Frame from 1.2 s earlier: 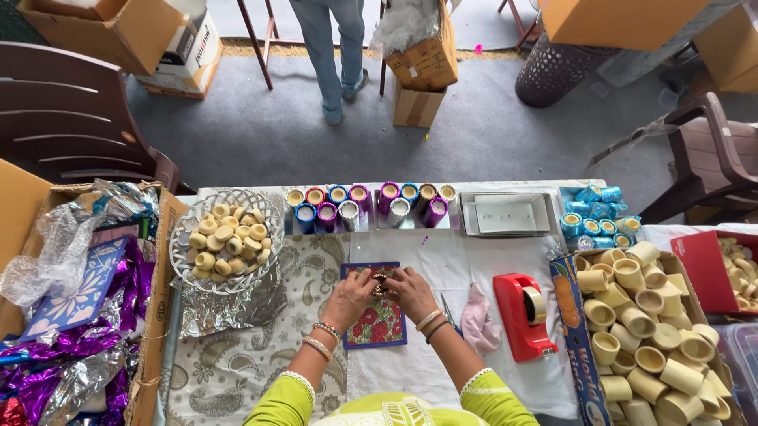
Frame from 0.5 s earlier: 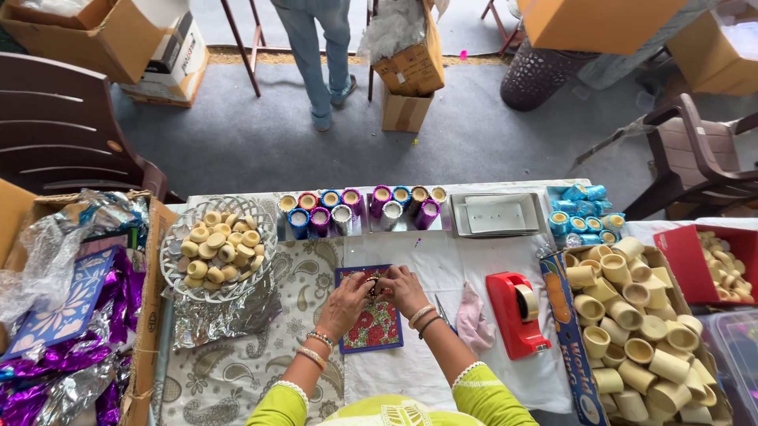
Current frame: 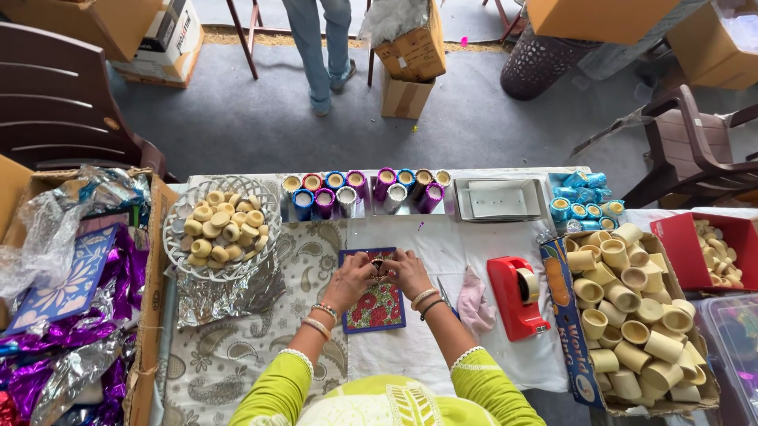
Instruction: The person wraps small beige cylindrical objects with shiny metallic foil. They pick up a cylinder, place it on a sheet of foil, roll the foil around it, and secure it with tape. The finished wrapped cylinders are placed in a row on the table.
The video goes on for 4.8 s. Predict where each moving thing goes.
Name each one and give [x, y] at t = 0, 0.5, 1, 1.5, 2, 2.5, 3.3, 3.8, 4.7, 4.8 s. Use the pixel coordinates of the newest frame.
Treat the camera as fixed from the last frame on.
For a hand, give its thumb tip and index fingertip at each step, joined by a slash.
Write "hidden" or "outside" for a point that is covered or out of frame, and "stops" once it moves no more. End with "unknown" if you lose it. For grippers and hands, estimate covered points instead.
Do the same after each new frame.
left hand: [370, 280]/[371, 272] [376, 265]/[373, 262] [366, 267]/[366, 257] [369, 274]/[371, 266] [371, 282]/[374, 265] [375, 282]/[375, 263] [371, 281]/[376, 266] [366, 278]/[371, 268] [362, 272]/[373, 269] [369, 273]/[374, 268]
right hand: [382, 281]/[383, 270] [382, 282]/[384, 271] [381, 281]/[384, 270] [388, 265]/[390, 256] [385, 261]/[387, 254] [385, 276]/[387, 263] [380, 281]/[384, 272] stops

